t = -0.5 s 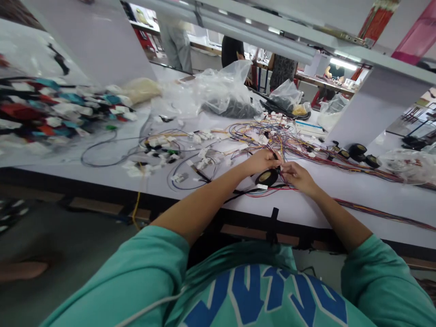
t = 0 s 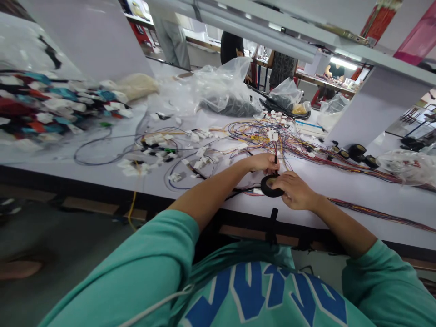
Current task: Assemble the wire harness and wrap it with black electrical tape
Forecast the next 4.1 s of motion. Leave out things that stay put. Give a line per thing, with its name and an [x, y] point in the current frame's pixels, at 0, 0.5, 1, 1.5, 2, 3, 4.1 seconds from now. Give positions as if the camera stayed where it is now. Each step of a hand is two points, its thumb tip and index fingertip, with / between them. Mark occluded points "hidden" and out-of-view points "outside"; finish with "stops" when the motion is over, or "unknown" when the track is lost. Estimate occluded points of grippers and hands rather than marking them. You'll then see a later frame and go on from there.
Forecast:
black electrical tape roll: [272, 185] [271, 181] [270, 177] [274, 184] [273, 191] [277, 181] [296, 187]
left hand: [279, 170]/[276, 172] [282, 169]/[278, 175] [289, 165]/[284, 170] [287, 174]/[284, 171] [283, 176]/[277, 180] [291, 172]/[289, 172] [281, 181]/[281, 186]
right hand: [280, 194]/[269, 191] [285, 178]/[278, 174] [279, 181]/[276, 176] [280, 183]/[283, 172] [283, 211]/[270, 205] [283, 176]/[282, 176] [286, 202]/[289, 188]

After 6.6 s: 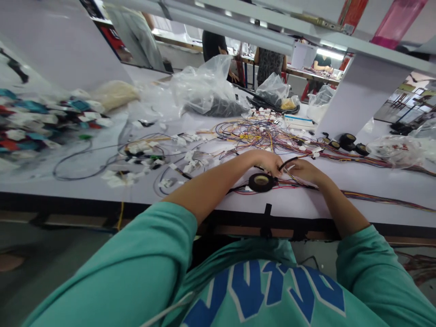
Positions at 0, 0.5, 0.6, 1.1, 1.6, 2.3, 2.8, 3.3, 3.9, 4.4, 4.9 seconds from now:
black electrical tape roll: [261, 183] [266, 192] [269, 189] [286, 172] [284, 165] [289, 142] [306, 165] [305, 164] [305, 157] [301, 159] [299, 162]
left hand: [278, 178]/[277, 178] [279, 182]/[276, 183] [280, 180]/[276, 181] [278, 180]/[276, 183] [279, 179]/[275, 182] [279, 178]/[274, 180] [278, 179]/[275, 179] [266, 173]/[258, 178] [270, 164]/[266, 165] [278, 164]/[280, 163] [285, 163]/[287, 169]
right hand: [289, 172]/[283, 169] [267, 209]/[258, 200] [271, 207]/[260, 203] [283, 179]/[280, 175] [280, 174]/[279, 173] [286, 145]/[283, 143] [303, 164]/[300, 160] [302, 164]/[299, 160] [303, 163]/[300, 163] [299, 164]/[296, 165] [290, 157]/[286, 148]

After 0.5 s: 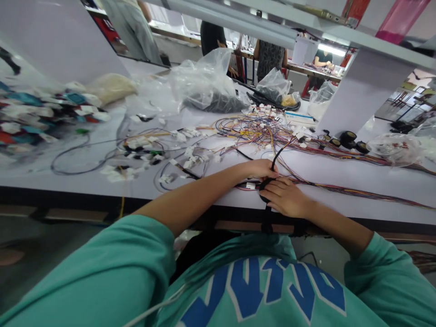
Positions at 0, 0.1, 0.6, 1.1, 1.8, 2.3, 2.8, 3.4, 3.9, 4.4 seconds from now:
black electrical tape roll: [267, 189] [270, 186] [287, 169] [285, 163] [291, 139] [307, 163] [306, 162] [306, 155] [301, 157] [300, 160]
multicolored wire harness: [275, 177] [275, 176] [276, 176] [276, 176] [276, 175] [275, 176] [276, 177] [278, 170] [281, 172] [286, 168]
left hand: [280, 179]/[277, 180] [281, 177]/[277, 178] [279, 177]/[277, 180] [280, 176]/[276, 179] [280, 176]/[275, 177] [279, 176]/[276, 176] [267, 169]/[259, 175] [271, 161]/[267, 161] [279, 161]/[281, 160] [286, 161]/[288, 166]
right hand: [268, 205]/[259, 197] [272, 204]/[260, 199] [284, 177]/[280, 172] [281, 171]/[280, 170] [288, 142]/[285, 140] [304, 161]/[300, 158] [303, 162]/[300, 158] [304, 161]/[301, 160] [300, 162]/[296, 162] [292, 154]/[288, 146]

